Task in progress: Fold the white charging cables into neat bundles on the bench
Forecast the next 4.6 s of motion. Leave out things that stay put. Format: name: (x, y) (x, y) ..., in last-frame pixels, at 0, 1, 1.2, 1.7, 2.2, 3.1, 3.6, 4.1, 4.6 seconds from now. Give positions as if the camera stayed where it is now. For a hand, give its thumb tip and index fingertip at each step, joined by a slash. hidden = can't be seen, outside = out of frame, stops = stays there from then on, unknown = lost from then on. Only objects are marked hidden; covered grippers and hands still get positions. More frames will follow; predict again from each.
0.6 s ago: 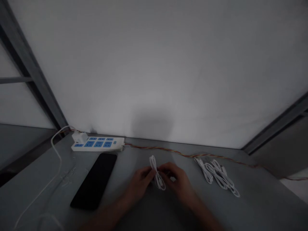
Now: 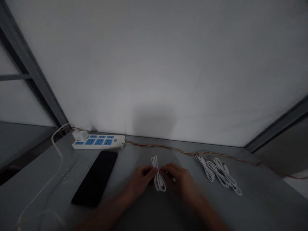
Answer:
white charging cable: (158, 174) (159, 176) (158, 178) (159, 177) (159, 175) (154, 174) (150, 170) (143, 171) (144, 168)
left hand: (158, 167)/(159, 178) (161, 170)/(160, 177) (160, 174)/(158, 179) (160, 173)/(164, 177) (161, 170)/(163, 172) (161, 170)/(162, 170) (155, 163)/(157, 162) (156, 164)/(152, 166) (154, 164)/(155, 172)
right hand: (162, 172)/(157, 172) (160, 172)/(162, 177) (162, 177)/(162, 180) (163, 175)/(163, 178) (163, 172)/(161, 173) (161, 171)/(160, 175) (169, 168)/(166, 170) (168, 169)/(162, 170) (167, 169)/(164, 172)

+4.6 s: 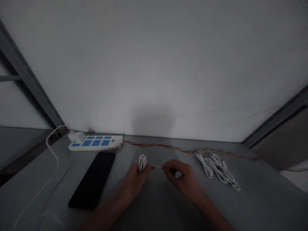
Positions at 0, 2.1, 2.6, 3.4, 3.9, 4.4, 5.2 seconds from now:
white charging cable: (142, 168) (134, 163) (128, 171) stops
white charging cable: (221, 168) hidden (187, 155) (157, 171) (158, 174) (155, 173) (155, 169)
left hand: (152, 163)/(154, 172) (144, 172)/(145, 167) (158, 183)/(163, 173) (160, 173)/(161, 170) (162, 177)/(163, 172) (160, 172)/(160, 173) (158, 172)/(159, 166)

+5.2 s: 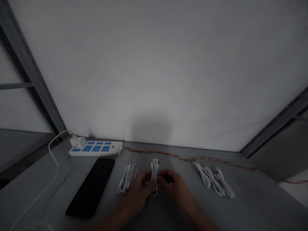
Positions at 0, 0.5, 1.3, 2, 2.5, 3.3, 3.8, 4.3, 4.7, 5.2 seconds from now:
white charging cable: (154, 176) (154, 173) (146, 170) (143, 169) (140, 171) (135, 174) stops
white charging cable: (225, 183) (225, 183) (225, 183) (220, 179) (199, 179) (154, 178) (154, 179) (159, 186) (151, 175) (155, 178)
left hand: (157, 180)/(158, 174) (155, 180)/(160, 179) (147, 168)/(152, 171) (148, 179)/(146, 174) (147, 177)/(145, 175) (154, 174)/(155, 177) (156, 177)/(157, 176) (160, 181)/(163, 181) (154, 172)/(152, 171) (159, 177)/(160, 182)
right hand: (158, 176)/(156, 178) (157, 181)/(155, 183) (164, 172)/(162, 174) (211, 164)/(211, 160) unknown

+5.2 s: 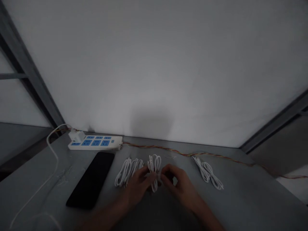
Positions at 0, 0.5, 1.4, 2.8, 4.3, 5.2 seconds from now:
white charging cable: (154, 172) (153, 170) (158, 170) hidden (144, 172) (147, 167)
thin twist tie: hidden hidden hidden (160, 175) (161, 176) (173, 158)
left hand: (158, 171)/(159, 176) (157, 172)/(157, 175) (156, 177)/(157, 166) unknown
right hand: (160, 175)/(161, 180) (158, 178)/(157, 182) (163, 176)/(161, 179) (167, 174)/(166, 178) (166, 176)/(166, 182) (175, 160)/(174, 163)

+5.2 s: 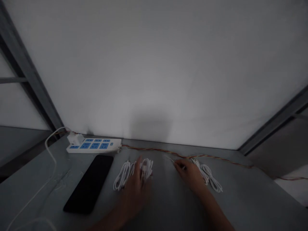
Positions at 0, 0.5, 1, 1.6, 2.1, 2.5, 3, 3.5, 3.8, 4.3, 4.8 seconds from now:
white charging cable: (212, 178) (212, 172) (212, 168) (157, 175) (154, 171) (155, 172) (155, 174) (159, 176) (160, 179) (158, 176) (154, 174)
left hand: (150, 174)/(144, 157) (146, 183)/(153, 177) (147, 181)/(151, 175) (159, 182)/(161, 170) (158, 183)/(156, 172) (159, 187)/(157, 176) (160, 189)/(159, 182) (161, 192)/(161, 185) (155, 189)/(160, 181) (153, 182)/(158, 177) (158, 183)/(157, 181)
right hand: (174, 162)/(173, 165) (199, 160)/(200, 156) (209, 164)/(207, 161) (160, 170)/(163, 173) (160, 177)/(156, 174) (161, 178)/(156, 179) (161, 180)/(160, 183) (163, 183)/(165, 187) (163, 183)/(163, 185) (160, 173)/(162, 183) (159, 176)/(155, 174)

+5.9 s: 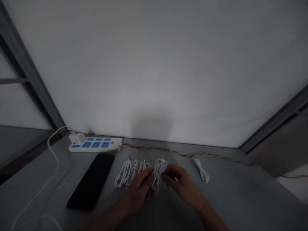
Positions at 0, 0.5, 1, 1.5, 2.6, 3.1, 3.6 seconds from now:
left hand: (155, 174)/(159, 172) (158, 180)/(159, 172) unknown
right hand: (162, 175)/(160, 178) (159, 178)/(155, 182) (165, 182)/(164, 187) (158, 176)/(156, 185) (171, 168)/(171, 175) (165, 181)/(159, 186) (165, 179)/(162, 184)

